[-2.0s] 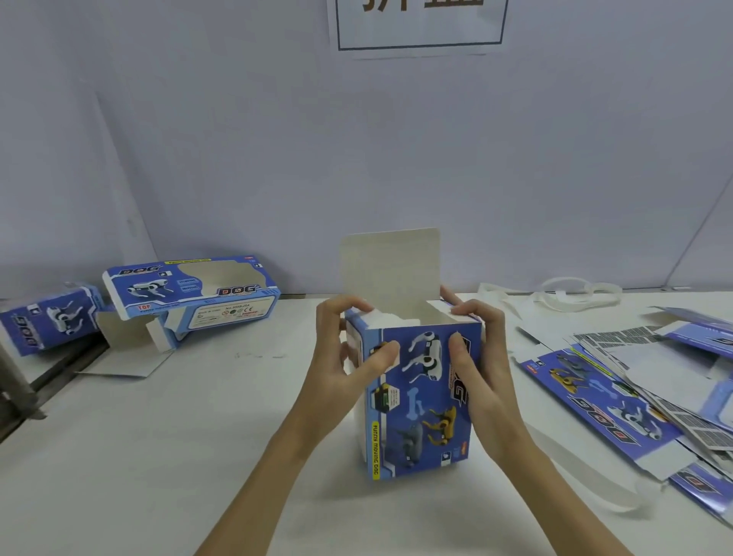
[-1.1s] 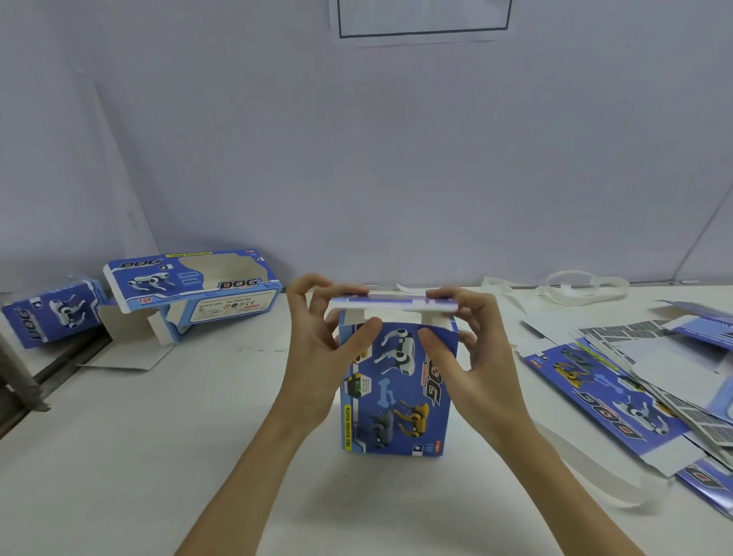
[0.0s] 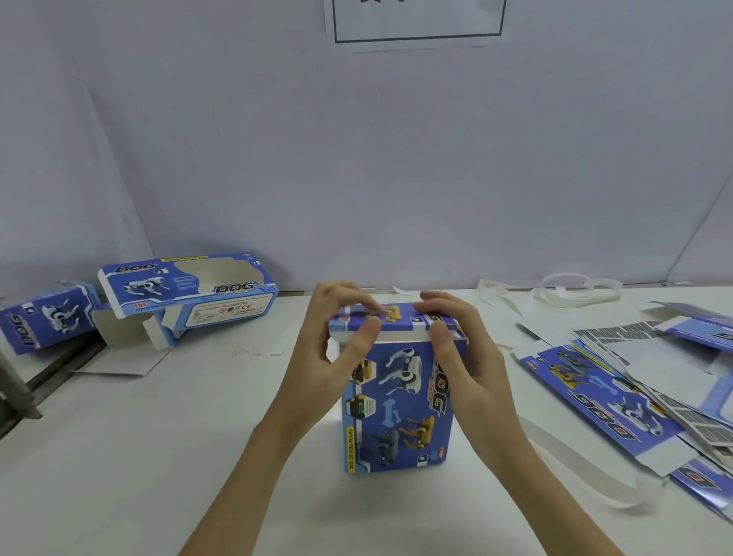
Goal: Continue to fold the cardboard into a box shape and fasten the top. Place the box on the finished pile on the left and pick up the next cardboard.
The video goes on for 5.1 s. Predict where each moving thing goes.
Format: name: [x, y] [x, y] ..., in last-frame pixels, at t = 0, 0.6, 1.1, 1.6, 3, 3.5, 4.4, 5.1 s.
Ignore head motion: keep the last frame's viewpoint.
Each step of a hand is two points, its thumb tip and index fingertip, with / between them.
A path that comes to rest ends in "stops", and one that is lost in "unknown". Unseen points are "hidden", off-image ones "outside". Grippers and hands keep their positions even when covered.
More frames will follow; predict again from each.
blue DOG toy box: [397, 387] [370, 348] [378, 353] [396, 303] [197, 334] stops
blue DOG toy box: [720, 400] [720, 400] [720, 400] [720, 400] [720, 400] outside outside [607, 375]
left hand: [379, 315]/[374, 294] [375, 310]/[330, 286] [376, 314]/[332, 274] [347, 328]/[341, 307] [317, 332]/[333, 349] [443, 389]/[452, 417] [449, 398]/[456, 429] [444, 384]/[452, 385]
right hand: [439, 320]/[426, 299] [364, 390]/[419, 308] [381, 373]/[390, 334] [407, 347]/[439, 307] [379, 355]/[368, 348] [622, 364]/[703, 346] [568, 371]/[598, 351] [496, 349]/[521, 344]

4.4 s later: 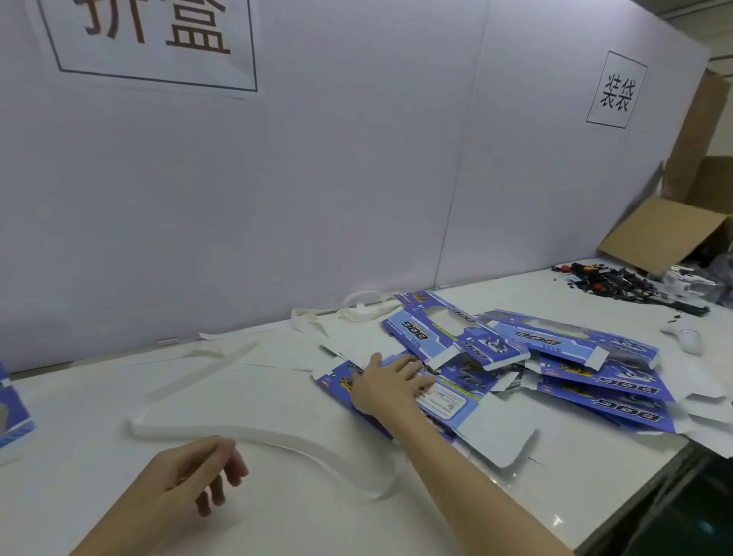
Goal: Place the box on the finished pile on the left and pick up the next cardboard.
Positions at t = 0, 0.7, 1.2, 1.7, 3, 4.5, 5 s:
blue DOG toy box: [464, 401] [347, 384] [169, 434] [187, 418] [33, 412] [25, 485] [8, 518]
long white strap: [269, 437] [269, 437] [200, 464] [215, 485] [173, 526] stops
left hand: [226, 447]/[239, 477] [220, 434]/[233, 431] [156, 427]/[140, 402] [182, 441]/[177, 420] [126, 398]/[104, 370] [125, 398]/[128, 371] [125, 400]/[134, 392]
right hand: [361, 379]/[383, 355] [294, 377]/[322, 365] [265, 381]/[272, 358] [276, 378]/[273, 383] [181, 393]/[189, 358] [194, 383]/[210, 362] [175, 395]/[184, 387]

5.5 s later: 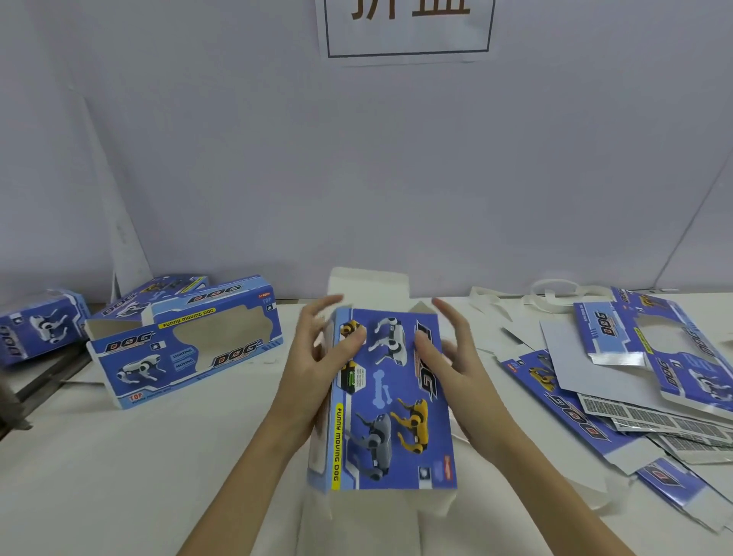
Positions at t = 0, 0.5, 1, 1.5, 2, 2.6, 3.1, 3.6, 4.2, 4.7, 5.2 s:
blue DOG toy box: [385, 399] [381, 339] [362, 346] [363, 350] [388, 362] [373, 354] [390, 350] [417, 312] [399, 327] [382, 377] [383, 397]
left hand: [361, 325]/[343, 299] [359, 322]/[347, 304] [357, 323]/[344, 310] [344, 326]/[343, 313] [349, 330]/[336, 311] [347, 323]/[329, 307] [373, 330]/[379, 323] [443, 407]/[389, 285] [348, 330]/[325, 282] [344, 318]/[334, 289] [350, 325]/[341, 313]
right hand: [418, 333]/[431, 302] [416, 348]/[383, 333] [408, 338]/[413, 322] [406, 353]/[418, 330] [411, 349]/[413, 320] [434, 326]/[427, 313] [387, 351]/[380, 336] [468, 317]/[445, 291] [412, 336]/[433, 275] [400, 311]/[398, 289] [403, 323]/[413, 318]

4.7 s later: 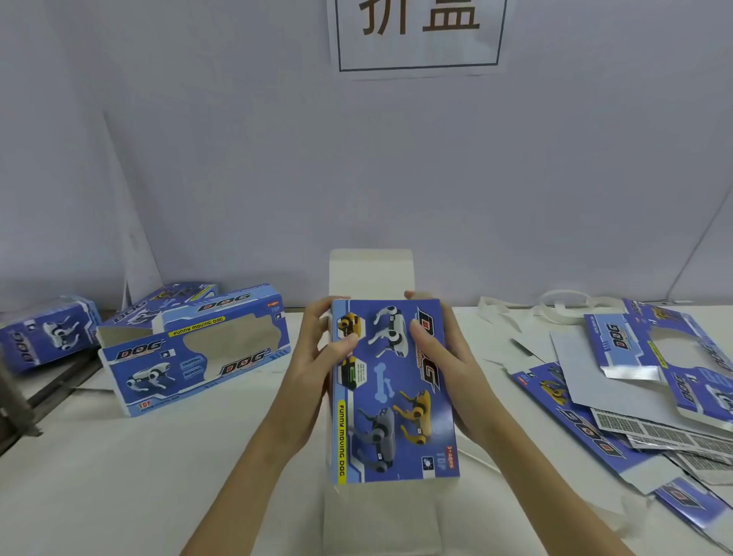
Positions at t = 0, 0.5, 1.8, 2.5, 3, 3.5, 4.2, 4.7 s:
blue DOG toy box: [392, 390] [393, 410] [368, 412] [361, 377] [354, 358] [361, 360] [361, 362] [345, 347]
left hand: [354, 330]/[344, 300] [360, 337]/[350, 324] [358, 367]/[363, 340] [415, 432]/[378, 317] [398, 405]/[354, 295] [406, 406]/[374, 305] [412, 408]/[382, 307] [396, 375]/[350, 294]
right hand: [410, 324]/[408, 301] [414, 336]/[423, 330] [438, 349]/[413, 332] [409, 352]/[417, 320] [422, 338]/[421, 300] [419, 341]/[415, 304] [435, 334]/[433, 297] [388, 372]/[409, 325]

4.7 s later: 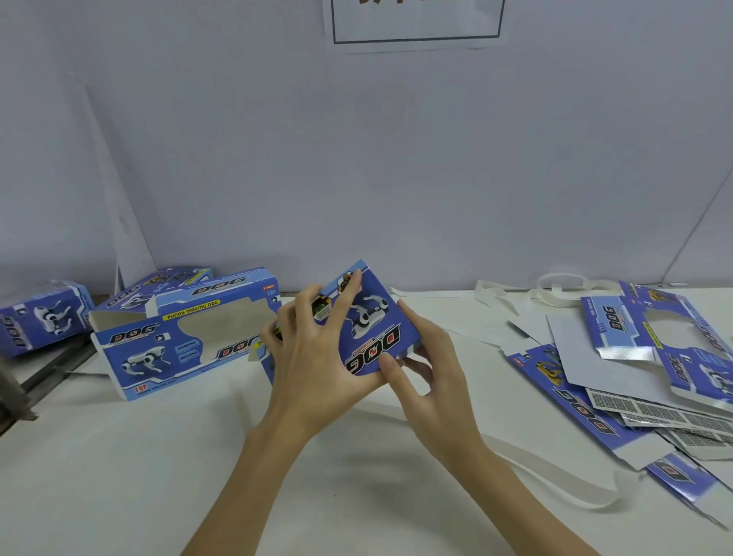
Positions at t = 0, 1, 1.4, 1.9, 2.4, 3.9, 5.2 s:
blue DOG toy box: [341, 329] [375, 318] [384, 318] [386, 332] [390, 358] [400, 379] [338, 309]
left hand: [393, 356]/[346, 276] [351, 308]/[351, 309] [364, 328]/[349, 296] [375, 327]/[342, 282] [372, 332]/[379, 282] [359, 314]/[369, 302] [340, 317]/[326, 299]
right hand: [385, 353]/[406, 306] [380, 394]/[378, 331] [395, 351]/[417, 300] [404, 342]/[433, 283] [357, 371]/[393, 303] [439, 323]/[427, 304] [382, 355]/[400, 315]

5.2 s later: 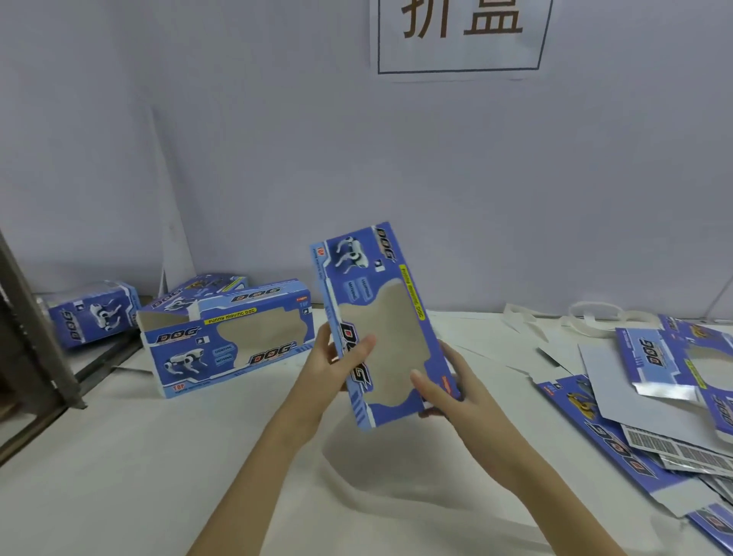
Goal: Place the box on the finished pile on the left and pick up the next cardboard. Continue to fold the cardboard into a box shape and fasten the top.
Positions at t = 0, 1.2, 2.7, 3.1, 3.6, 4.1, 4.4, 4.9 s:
blue DOG toy box: [383, 327] [262, 261] stops
blue DOG toy box: [685, 369] [685, 369] [645, 343] [596, 321] [449, 352] [439, 366] [477, 333] [480, 322]
left hand: [374, 333]/[359, 314] [328, 350]/[343, 359] [370, 347]/[384, 364] [378, 347]/[391, 367] [381, 328]/[391, 343] [380, 358]/[358, 333] [408, 362]/[377, 315] [471, 392]/[414, 305]
right hand: [413, 373]/[430, 334] [470, 368]/[448, 369] [595, 387]/[605, 328] [570, 351]/[549, 315] [412, 412]/[386, 408] [462, 364]/[484, 333] [484, 356]/[481, 329] [470, 360]/[451, 326]

